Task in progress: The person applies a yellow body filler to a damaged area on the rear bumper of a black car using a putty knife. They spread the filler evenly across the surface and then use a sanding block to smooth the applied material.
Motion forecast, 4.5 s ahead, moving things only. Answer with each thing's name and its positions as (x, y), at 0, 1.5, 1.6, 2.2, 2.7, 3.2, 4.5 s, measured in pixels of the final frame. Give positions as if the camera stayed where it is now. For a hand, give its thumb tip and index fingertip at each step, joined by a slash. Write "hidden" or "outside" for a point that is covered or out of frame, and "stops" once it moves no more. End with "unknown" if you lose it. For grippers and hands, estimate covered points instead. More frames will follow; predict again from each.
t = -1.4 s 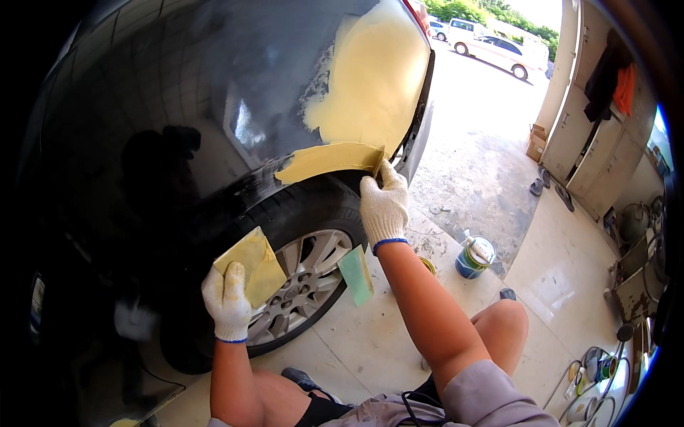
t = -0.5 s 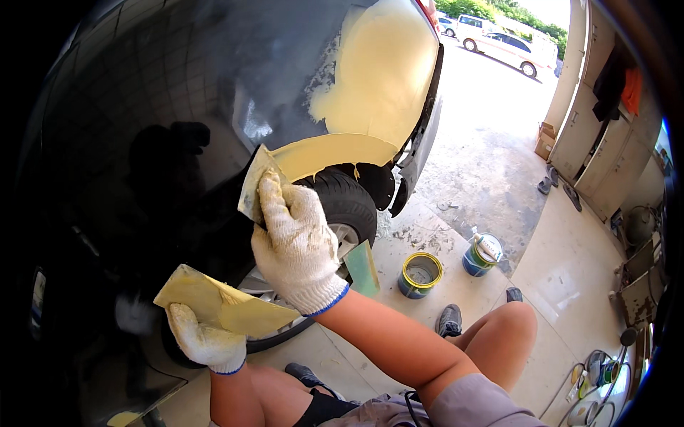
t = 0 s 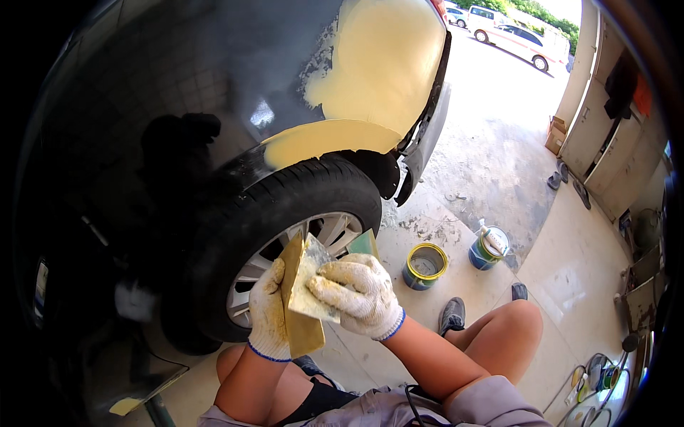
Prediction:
small metal putty knife: (313, 280) hidden hidden (388, 172) (388, 159) (391, 153) (385, 157)
wide rectangular scraper coated in yellow filler: (300, 299) (383, 242) (403, 220) (484, 231) stops
loose dark rear bumper: (429, 133) (429, 133) (429, 133) (452, 132) (455, 135) stops
left hand: (271, 258)/(299, 245) (375, 213)/(373, 197) (395, 196)/(387, 181) (478, 216)/(475, 217) (478, 222)/(476, 222) stops
right hand: (329, 299)/(309, 281) (375, 265)/(375, 255) (374, 259)/(374, 251) (389, 196)/(393, 167) (388, 181)/(392, 151) (391, 178)/(395, 148) (383, 180)/(388, 152)

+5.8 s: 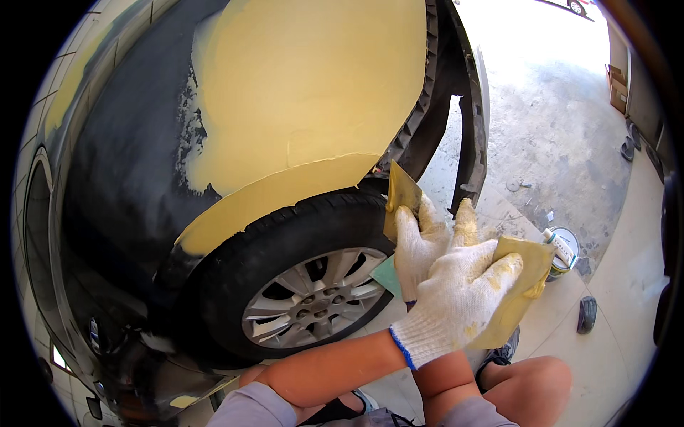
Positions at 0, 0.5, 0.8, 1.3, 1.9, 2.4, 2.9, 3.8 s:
small metal putty knife: (402, 199) (390, 188) (348, 215) (349, 251) (320, 305) (355, 224) (218, 306) (369, 245)
wide rectangular scraper coated in yellow filler: (515, 289) (530, 291) (525, 286) (424, 301) (309, 330) (275, 340) (267, 335) (283, 344)
loose dark rear bumper: (474, 120) (487, 117) (479, 117) (447, 118) stops
left hand: (513, 264)/(512, 262) (525, 267)/(520, 263) (519, 262)/(518, 262) (389, 268)/(406, 245) (283, 301)/(301, 287) (246, 308)/(259, 301) (242, 310)/(251, 302) (255, 310)/(267, 302)
right hand: (404, 211)/(408, 190) (394, 211)/(391, 182) (366, 236)/(358, 210) (386, 270)/(376, 253) (344, 308)/(321, 297) (361, 213)/(356, 202) (250, 328)/(214, 300) (375, 264)/(369, 229)

